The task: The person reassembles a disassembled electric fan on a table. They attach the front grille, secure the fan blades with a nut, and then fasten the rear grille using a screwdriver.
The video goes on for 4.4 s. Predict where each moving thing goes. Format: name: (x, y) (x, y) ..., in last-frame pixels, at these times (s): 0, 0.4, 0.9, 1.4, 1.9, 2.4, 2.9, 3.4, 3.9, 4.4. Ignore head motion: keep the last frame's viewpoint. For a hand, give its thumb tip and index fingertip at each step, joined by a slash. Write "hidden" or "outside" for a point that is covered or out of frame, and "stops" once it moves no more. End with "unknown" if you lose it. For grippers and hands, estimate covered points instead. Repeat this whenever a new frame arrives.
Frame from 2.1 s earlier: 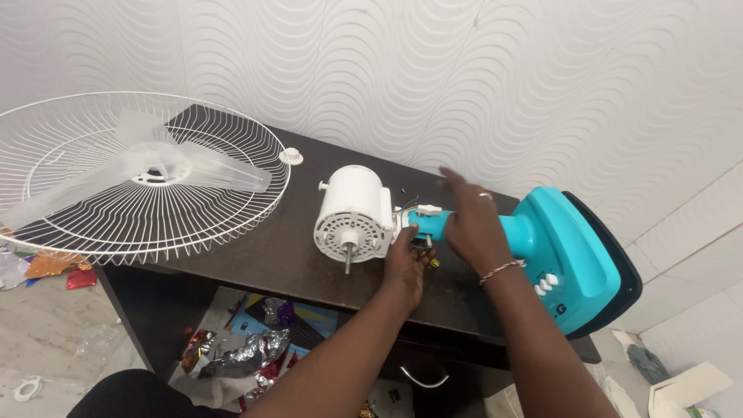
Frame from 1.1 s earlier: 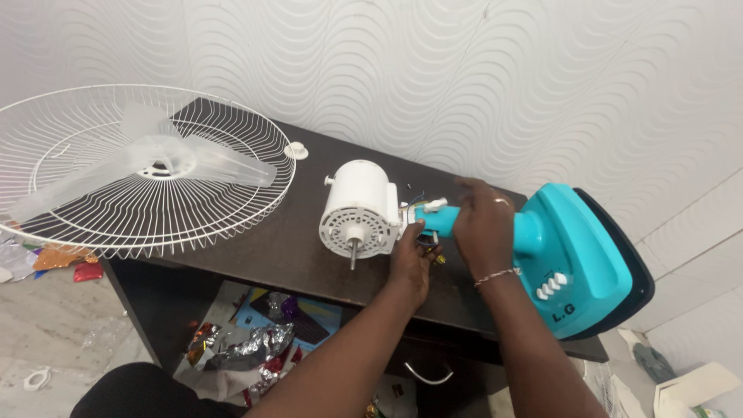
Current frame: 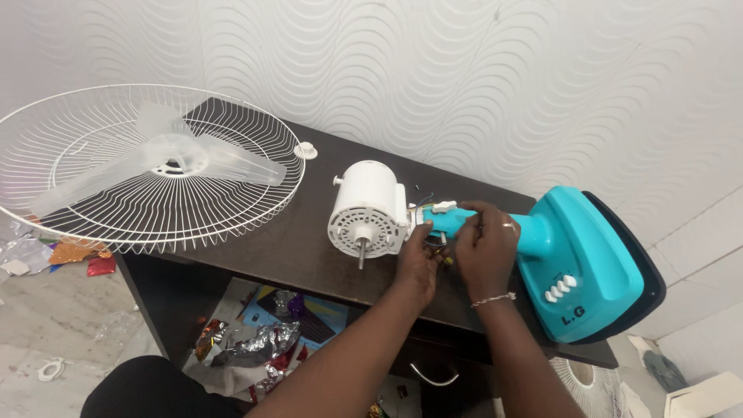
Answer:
translucent three-blade fan propeller: (173, 150) (173, 150) (173, 150) (173, 150) (173, 150) (173, 150) (173, 150) (177, 167) (172, 159) (216, 114)
left hand: (428, 224)/(434, 225) (430, 226)/(437, 232) (435, 275)/(434, 269) (468, 342)/(463, 324) (478, 354)/(469, 346) (403, 347)/(393, 343) (316, 333)/(315, 324) (198, 202)/(182, 158) (175, 193)/(178, 158) (195, 126)/(214, 114)
right hand: (472, 222)/(464, 207) (464, 250)/(474, 224) (472, 253)/(479, 231) (492, 272)/(507, 260) (493, 270)/(501, 259) (489, 271)/(503, 258) (494, 270)/(502, 258) (480, 273)/(487, 264) (365, 289)/(358, 260) (378, 299)/(360, 264)

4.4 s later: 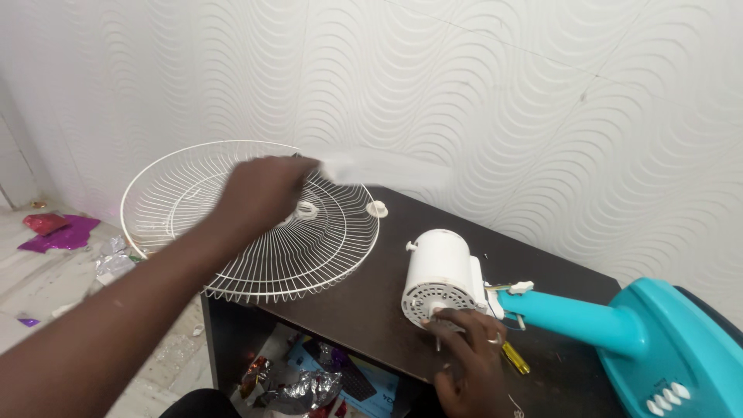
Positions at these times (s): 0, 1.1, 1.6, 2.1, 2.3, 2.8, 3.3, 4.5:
white wire fan grille: (262, 217) (268, 214) (262, 186) (160, 136) (107, 122) (147, 130) (195, 132) (283, 84)
translucent three-blade fan propeller: (319, 170) (445, 223) (435, 217) (363, 224) (333, 235) (323, 248) (302, 253) (302, 253)
left hand: (301, 178)/(316, 168) (323, 318)/(327, 265) (277, 229)/(280, 220) (207, 180)/(204, 179) (186, 166)/(182, 164) (217, 173)/(209, 173) (256, 167)/(249, 165) (351, 148)/(342, 146)
right hand: (445, 363)/(432, 324) (500, 277)/(506, 268) (484, 286)/(490, 276) (407, 308)/(412, 300) (373, 317)/(375, 305) (353, 332)/(339, 313) (417, 350)/(424, 327) (462, 297)/(452, 286)

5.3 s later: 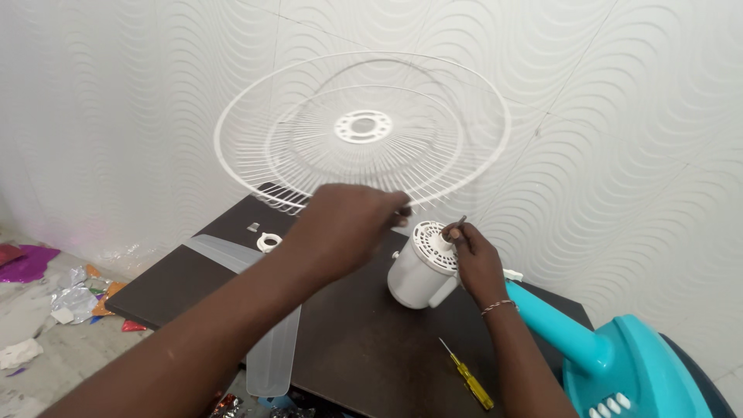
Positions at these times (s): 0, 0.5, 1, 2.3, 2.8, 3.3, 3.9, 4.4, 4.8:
white wire fan grille: (363, 127) (435, 134) (473, 201) (447, 235) (449, 237) (447, 232) (451, 237) (448, 235) (445, 233)
turquoise fan stand with white motor: (550, 325) (550, 328) (547, 315) (541, 315) (541, 315) (541, 315) (538, 313) (534, 309) (531, 303)
left hand: (397, 221)/(403, 209) (426, 257)/(435, 253) (437, 275)/(444, 276) (402, 287)/(405, 284) (356, 247)/(354, 260) (335, 246)/(348, 252) (339, 235)/(356, 239) stops
right hand: (452, 230)/(447, 233) (443, 251)/(445, 233) (450, 264)/(453, 245) (595, 291)/(568, 294) (500, 265)/(518, 246) (592, 259)/(580, 259) (527, 322)/(549, 302) (523, 323)/(542, 296) (518, 307)/(538, 293)

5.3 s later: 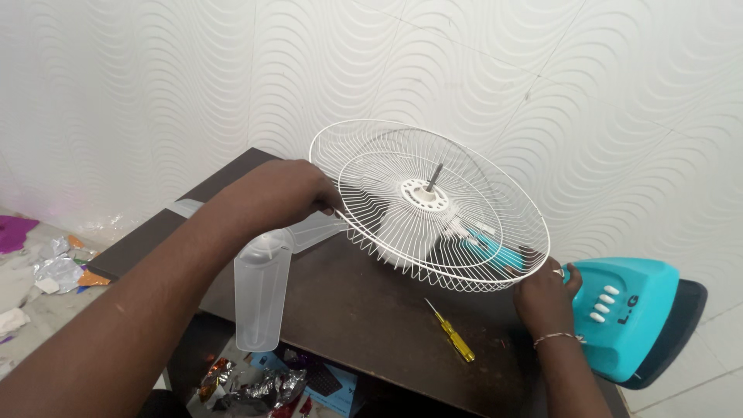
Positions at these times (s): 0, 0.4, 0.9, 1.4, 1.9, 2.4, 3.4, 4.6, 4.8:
turquoise fan stand with white motor: (511, 261) (509, 265) (500, 273) (500, 271) (500, 278) stops
white plastic ring nut: (257, 210) (257, 210) (257, 210) (257, 210) (257, 210) (257, 210) (263, 208) (448, 183) (453, 186)
left hand: (321, 204)/(338, 211) (322, 205)/(336, 212) (328, 214)/(342, 220) (333, 227)/(340, 225) (333, 237)/(343, 225) (281, 168)/(292, 155) (258, 212)/(270, 203) (437, 193)/(445, 171) (440, 192)/(449, 171)
right hand: (523, 278)/(521, 260) (508, 282)/(519, 264) (509, 289)/(517, 270) (509, 291)/(516, 266) (550, 231)/(544, 211) (420, 210)/(433, 193) (419, 210)/(435, 195) (419, 217)/(428, 200) (420, 219)/(439, 202)

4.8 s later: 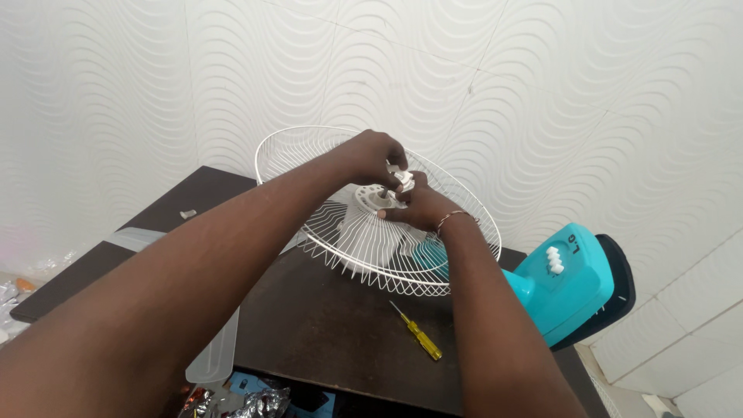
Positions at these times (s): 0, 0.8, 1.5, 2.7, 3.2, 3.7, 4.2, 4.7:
white plastic ring nut: (403, 181) (388, 194) (388, 195) (390, 191) (388, 194) stops
left hand: (393, 189)/(400, 167) (378, 203)/(386, 175) (371, 195)/(384, 183) (374, 194)/(377, 178) (373, 196)/(373, 173) (373, 199)/(373, 175) (362, 192)/(371, 175) (364, 181)/(372, 175)
right hand: (377, 219)/(396, 199) (385, 216)/(404, 174) (392, 210)/(403, 194) (380, 210)/(407, 192) (379, 214)/(397, 191) (381, 213)/(403, 196) (383, 215)/(391, 186) (383, 215)/(395, 189)

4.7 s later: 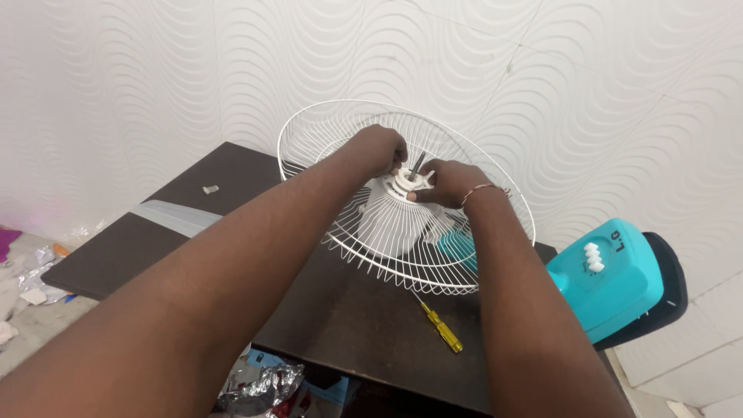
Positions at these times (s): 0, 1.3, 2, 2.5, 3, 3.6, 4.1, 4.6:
left hand: (393, 164)/(401, 158) (391, 162)/(402, 162) (391, 174)/(397, 158) (391, 157)/(400, 158) (399, 186)/(399, 160) (390, 160)/(400, 157) (395, 167)/(401, 158) (404, 189)/(397, 158)
right hand: (410, 201)/(425, 174) (414, 202)/(420, 173) (414, 198)/(431, 187) (415, 198)/(424, 170) (415, 198)/(429, 190) (414, 197)/(424, 165) (414, 198)/(426, 177) (414, 197)/(426, 181)

